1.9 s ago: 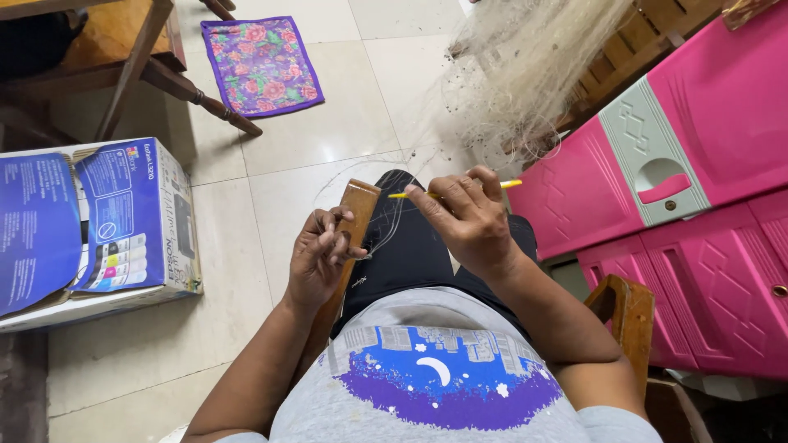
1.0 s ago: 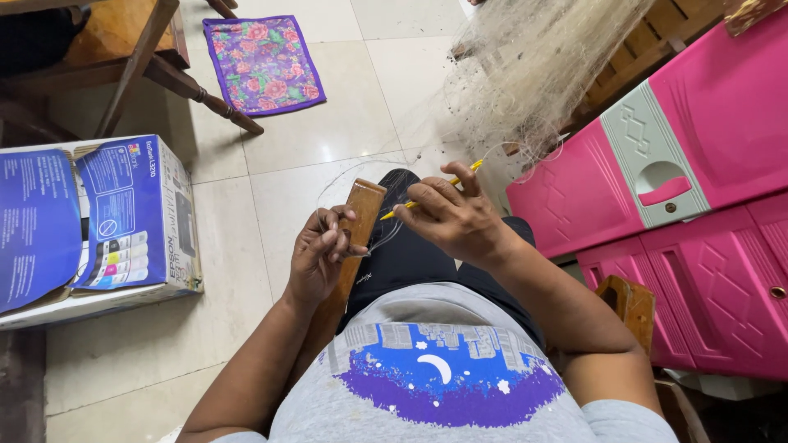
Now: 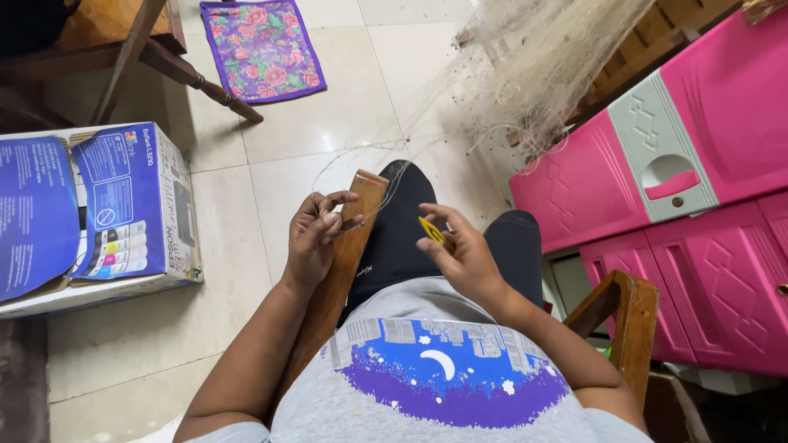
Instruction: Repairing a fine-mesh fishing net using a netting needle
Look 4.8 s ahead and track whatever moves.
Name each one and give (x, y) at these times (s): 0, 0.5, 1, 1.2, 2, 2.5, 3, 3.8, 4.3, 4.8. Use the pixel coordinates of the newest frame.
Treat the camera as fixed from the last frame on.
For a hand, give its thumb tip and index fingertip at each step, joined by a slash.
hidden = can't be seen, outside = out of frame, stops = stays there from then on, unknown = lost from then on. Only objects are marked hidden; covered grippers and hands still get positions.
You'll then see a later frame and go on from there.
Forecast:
yellow netting needle: (432, 231) (436, 280) (417, 283) (400, 245) (398, 239) (410, 241) (453, 259) (482, 265) (502, 260) (507, 254)
white fine-mesh fishing net: (532, 74) (527, 83) (532, 88) (531, 88) (534, 84) (537, 85) (536, 85) (535, 95) stops
left hand: (332, 214)/(322, 218) (337, 214)/(320, 218) (383, 226)/(349, 222) (377, 223)/(347, 222) (390, 232)/(364, 232) (391, 225)/(365, 229) (374, 216)/(346, 223) (368, 214)/(345, 213) (390, 208)/(395, 206) (389, 212)/(394, 218)
right hand: (421, 244)/(427, 209) (415, 299)/(393, 294) (390, 297)/(357, 291) (406, 257)/(388, 247) (402, 233)/(402, 235) (416, 253)/(415, 256) (441, 262)/(432, 252) (474, 267)/(465, 261) (493, 259)/(483, 257) (499, 255)/(490, 249)

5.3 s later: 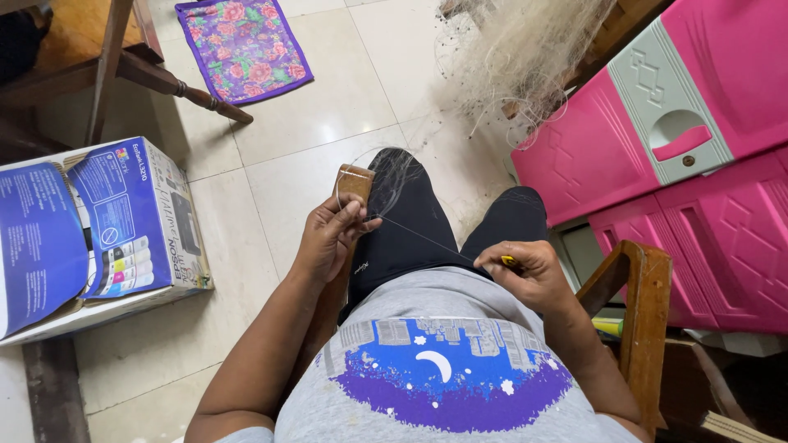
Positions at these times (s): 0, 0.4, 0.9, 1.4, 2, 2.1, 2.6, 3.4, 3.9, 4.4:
yellow netting needle: (507, 260) (499, 276) (467, 276) (416, 221) (414, 231) (415, 228) (460, 247) (488, 268) (507, 208) (528, 243)
left hand: (355, 202)/(360, 205) (352, 215)/(347, 215) (383, 216)/(378, 216) (389, 219)/(390, 220) (397, 225)/(397, 226) (391, 220)/(390, 221) (379, 212)/(383, 215) (373, 204)/(374, 200) (380, 207)/(381, 210) (376, 202)/(382, 202)
right hand: (485, 264)/(479, 264) (478, 281)/(470, 284) (477, 284)/(419, 272) (421, 216)/(411, 215) (405, 240)/(405, 235) (415, 243)/(416, 237) (485, 272)/(494, 267) (478, 270)/(460, 258) (494, 200)/(488, 199) (489, 249)/(476, 243)

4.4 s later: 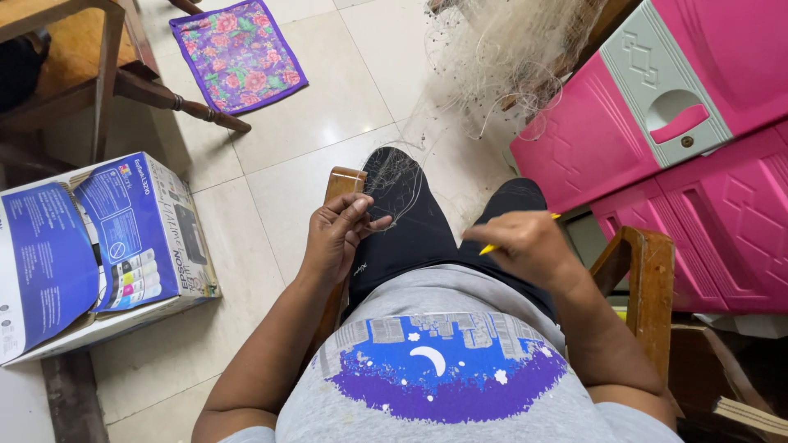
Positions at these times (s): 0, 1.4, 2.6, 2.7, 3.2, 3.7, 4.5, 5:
yellow netting needle: (520, 234) (397, 224) (390, 240) (402, 253) (472, 238) (543, 256) (521, 239) (464, 215)
white fine-mesh fishing net: (502, 64) (501, 65) (501, 58) (499, 60) (498, 60) (496, 63) (483, 61) (482, 72)
left hand: (366, 202)/(372, 201) (377, 237)/(382, 228) (380, 226)/(382, 219) (371, 218)/(373, 211) (374, 217)/(380, 215) (373, 217)/(378, 215) (330, 216)/(341, 224) (336, 227)/(345, 237)
right hand: (482, 242)/(468, 237) (397, 224)/(394, 222) (406, 272)/(397, 270) (427, 287)/(416, 285) (553, 290)/(541, 295) (527, 260)/(517, 237) (503, 237)/(495, 236) (446, 225)/(417, 222)

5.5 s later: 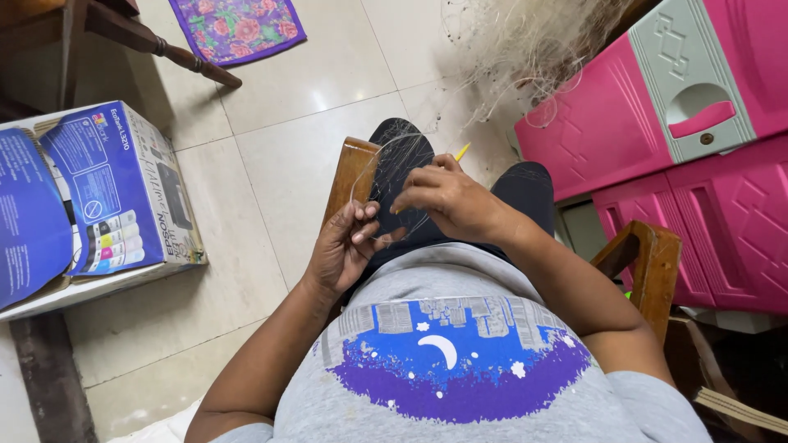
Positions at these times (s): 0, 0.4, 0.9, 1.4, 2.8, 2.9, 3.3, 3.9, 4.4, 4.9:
yellow netting needle: (438, 180) (424, 196) (406, 207) (398, 227) (396, 229) (395, 230) (393, 230) (419, 221) (427, 217) (420, 219)
left hand: (352, 205)/(359, 219) (351, 205)/(359, 216) (359, 209)/(365, 217) (383, 232)/(357, 216) (375, 234)/(356, 221) (375, 234)/(356, 221) (372, 234)/(353, 218) (371, 232)/(353, 215) (376, 231)/(358, 220) (387, 228)/(367, 222)
right hand: (417, 202)/(398, 211) (400, 222)/(394, 226) (399, 231)/(396, 235) (393, 226)/(389, 230) (391, 228)/(388, 233) (391, 229)/(387, 234) (391, 228)/(386, 232) (386, 238)/(384, 235) (394, 221)/(397, 222) (391, 220)/(399, 222)

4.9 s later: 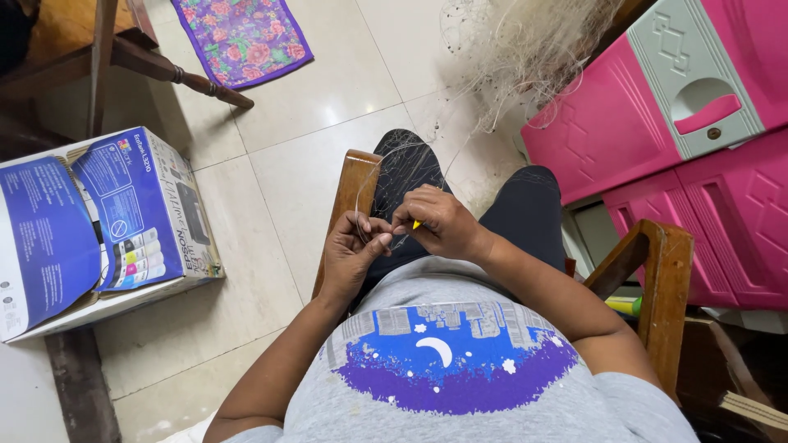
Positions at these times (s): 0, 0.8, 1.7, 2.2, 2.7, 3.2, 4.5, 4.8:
yellow netting needle: (417, 224) (466, 234) (496, 239) (497, 234) (495, 232) (492, 241) (471, 250) (467, 251)
white fine-mesh fishing net: (522, 52) (531, 59) (554, 61) (552, 64) (553, 67) (556, 67) (559, 49) (559, 50)
left hand: (389, 235)/(369, 229) (396, 234)/(371, 227) (438, 202)/(417, 198) (442, 210)/(426, 197) (440, 214)/(434, 193) (458, 231)/(458, 218) (458, 204)/(459, 202) (457, 203)/(458, 202)
right hand: (390, 226)/(397, 228) (432, 236)/(428, 220) (474, 227)/(469, 221) (466, 223)/(463, 222) (469, 213)/(468, 215) (465, 217)/(467, 218) (453, 236)/(455, 243) (451, 239)/(452, 245)

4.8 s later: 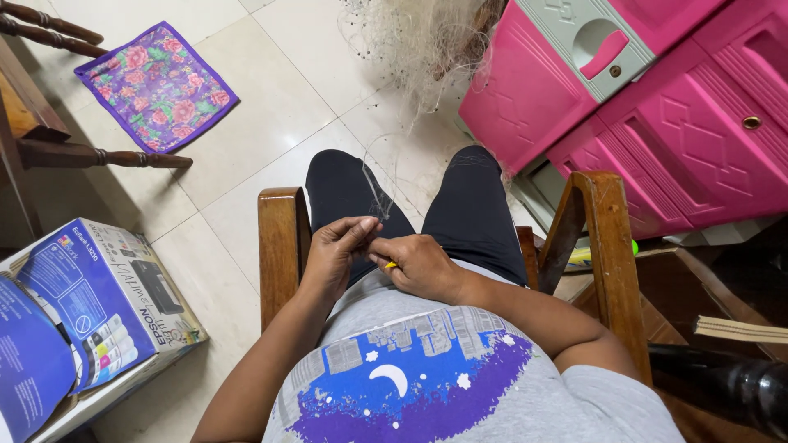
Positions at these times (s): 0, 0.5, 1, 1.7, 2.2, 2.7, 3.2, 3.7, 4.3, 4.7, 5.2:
yellow netting needle: (394, 265) (408, 258) (390, 256) (368, 264) (370, 264) (369, 265) (370, 265) (371, 263) (372, 262) (372, 262) (376, 225)
white fine-mesh fishing net: (416, 49) (418, 44) (420, 43) (409, 47) (405, 46) (405, 46) (406, 46) (403, 48) (403, 51) (403, 48) (401, 39)
left hand: (372, 220)/(375, 218) (377, 220)/(379, 219) (365, 226)/(349, 209) (329, 207)/(336, 198) (331, 207)/(332, 206) (325, 201)/(335, 200) (334, 213)/(332, 210) (327, 226)/(330, 226) (331, 234)/(334, 233) (335, 236)/(337, 235) (308, 222)/(313, 226)
right hand: (375, 258)/(378, 263) (373, 260)/(379, 266) (353, 271)/(358, 273) (330, 284)/(340, 289) (332, 284)/(339, 289) (332, 286)/(341, 291) (334, 286)/(339, 290) (338, 286)/(336, 286) (336, 283)/(335, 281) (338, 285)/(337, 283) (404, 238)/(359, 224)

